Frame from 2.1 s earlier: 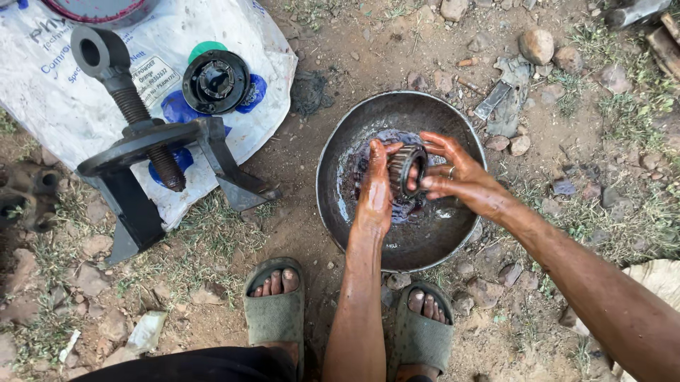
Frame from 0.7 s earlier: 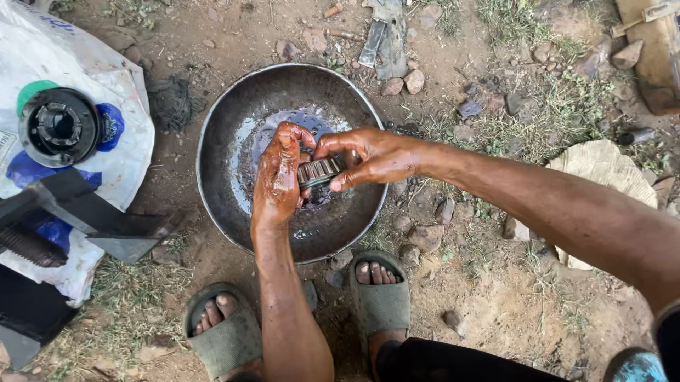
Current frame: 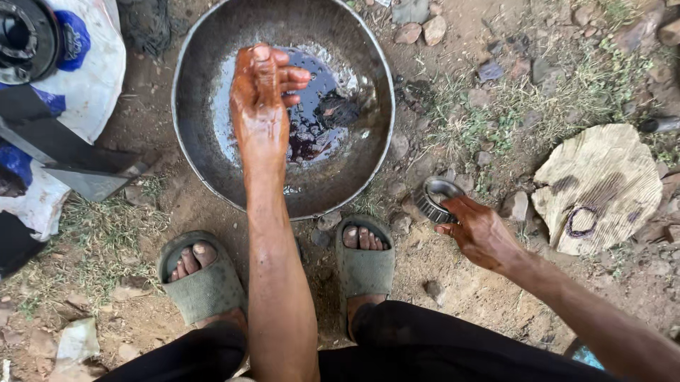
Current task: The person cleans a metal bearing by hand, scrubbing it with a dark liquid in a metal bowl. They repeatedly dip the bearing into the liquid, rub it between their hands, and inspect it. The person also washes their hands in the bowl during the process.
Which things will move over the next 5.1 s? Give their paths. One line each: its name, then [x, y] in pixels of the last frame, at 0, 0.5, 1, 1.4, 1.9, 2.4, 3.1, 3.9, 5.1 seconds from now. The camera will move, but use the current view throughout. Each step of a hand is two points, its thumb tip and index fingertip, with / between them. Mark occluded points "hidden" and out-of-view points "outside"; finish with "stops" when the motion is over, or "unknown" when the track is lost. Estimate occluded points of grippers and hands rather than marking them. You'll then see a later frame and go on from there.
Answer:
metal roller bearing: [439, 199] [474, 213] [444, 223] [459, 219] [459, 221] [440, 224] [466, 212] [470, 216] [468, 194]
left hand: [259, 48]/[283, 60] [270, 51]/[292, 65] [266, 47]/[285, 62] [267, 44]/[286, 60] [271, 48]/[286, 59] [325, 45]/[336, 55] [456, 210]/[487, 187] [445, 151]/[482, 120] [476, 142]/[497, 166]
right hand: [452, 219]/[439, 199] [456, 234]/[465, 215] [444, 241]/[449, 226] [445, 239]/[453, 239] [448, 242]/[445, 240] [432, 243]/[430, 243] [520, 231]/[462, 222] [450, 240]/[449, 231] [451, 228]/[443, 215]

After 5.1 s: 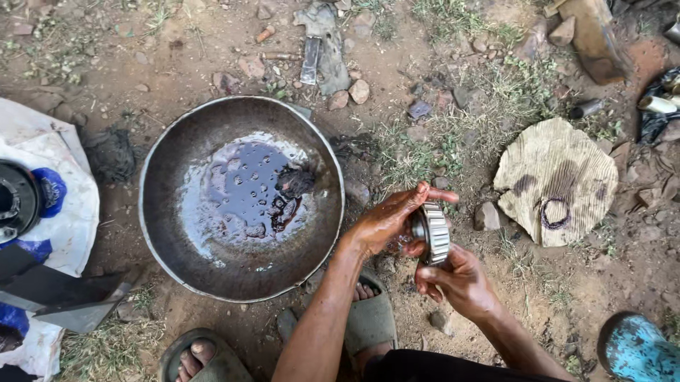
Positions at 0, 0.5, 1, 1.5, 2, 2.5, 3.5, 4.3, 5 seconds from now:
metal roller bearing: [431, 233] [420, 242] [418, 260] [424, 256] [423, 250] [419, 251] [334, 191] [260, 194] [255, 203]
left hand: [420, 188]/[449, 201] [429, 202]/[419, 227] [436, 186]/[427, 192] [410, 168]/[416, 171] [408, 177]/[409, 179] [414, 208]/[419, 225] [293, 153]/[333, 181] [225, 151]/[267, 186] [219, 163]/[267, 195]
right hand: [428, 268]/[417, 257] [417, 281]/[422, 252] [424, 278]/[422, 271] [435, 279]/[420, 270] [432, 278]/[418, 265] [448, 266]/[428, 269] [329, 209]/[336, 147] [261, 228]/[257, 173] [262, 192]/[261, 190]

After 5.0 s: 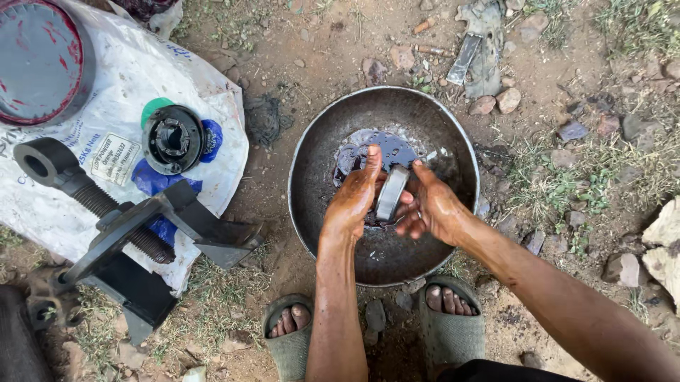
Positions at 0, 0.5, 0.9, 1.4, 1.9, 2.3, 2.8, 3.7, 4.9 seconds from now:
metal roller bearing: [391, 194] [387, 188] [396, 191] [389, 194] [384, 181] [389, 187] [399, 180] [397, 186] [394, 203]
left hand: [372, 150]/[401, 187] [365, 143]/[398, 177] [373, 150]/[401, 180] [375, 152]/[401, 185] [367, 138]/[388, 176] [369, 147]/[399, 173] [384, 147]/[409, 174] [380, 141]/[402, 173] [379, 170]/[397, 199]
right hand: [399, 184]/[390, 179] [409, 172]/[400, 175] [407, 176]/[405, 160] [388, 206]/[406, 155] [392, 195]/[398, 183] [382, 208]/[412, 154] [396, 195]/[419, 149] [388, 214]/[423, 143] [420, 198]/[405, 191]

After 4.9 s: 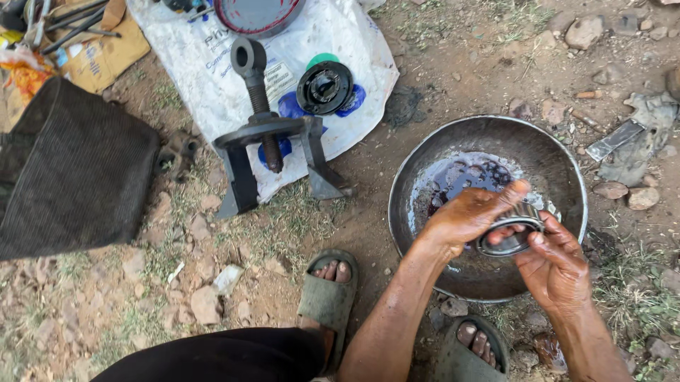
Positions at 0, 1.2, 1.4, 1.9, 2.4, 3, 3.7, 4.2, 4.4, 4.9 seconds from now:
metal roller bearing: [510, 229] [487, 232] [437, 195] [366, 168] [380, 176] [383, 176] [381, 171] [359, 170] [350, 177] [370, 171]
left hand: [517, 193]/[514, 228] [467, 169]/[479, 206] [407, 151]/[421, 173] [305, 166]/[325, 173] [313, 161]/[333, 168] [320, 155]/[340, 163] [317, 153]/[336, 161] [356, 173]/[345, 146] [298, 139]/[303, 142] [282, 146]/[299, 150]
right hand: [538, 237]/[525, 224] [483, 220]/[477, 211] [434, 187]/[438, 180] [359, 166]/[359, 153] [386, 166]/[380, 156] [375, 169]/[372, 156] [384, 162]/[384, 150] [367, 167]/[357, 147] [350, 174]/[347, 144] [376, 165]/[368, 150]

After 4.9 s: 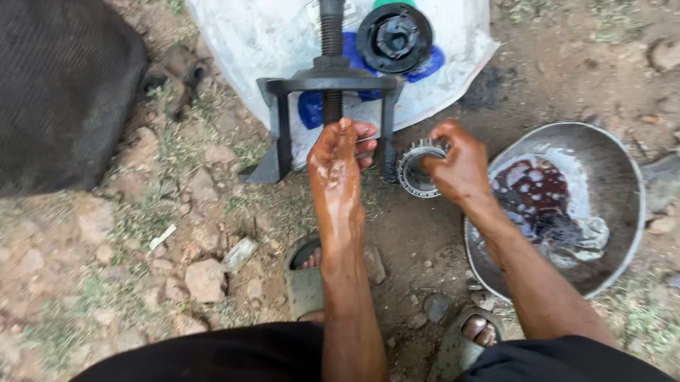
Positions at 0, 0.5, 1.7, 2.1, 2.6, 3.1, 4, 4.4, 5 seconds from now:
metal roller bearing: [424, 170] [421, 171] [448, 174] [463, 172] [473, 180] [587, 243] [621, 315] [610, 298] [600, 295]
left hand: [345, 122]/[363, 131] [339, 127]/[356, 134] [386, 108]/[404, 98] [417, 117]/[425, 114] [421, 115]/[428, 115] [556, 189]/[562, 189] [626, 264]/[626, 254] [614, 242]/[619, 241] outside
right hand: [431, 165]/[430, 146] [417, 169]/[415, 156] [458, 218]/[437, 192] [472, 190]/[449, 185] [506, 173]/[471, 185] [621, 233]/[594, 234] [648, 308]/[604, 299] [661, 296]/[627, 294] [669, 308]/[590, 288]

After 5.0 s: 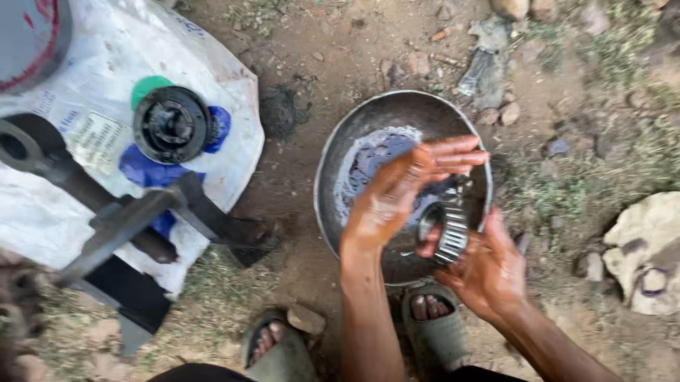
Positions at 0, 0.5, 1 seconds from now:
metal roller bearing: [443, 233] [494, 283] [459, 289]
left hand: [423, 160]/[470, 145] [484, 238]/[543, 275] [421, 244]/[473, 248]
right hand: [499, 208]/[434, 230] [571, 285]/[472, 286] [531, 278]/[440, 287]

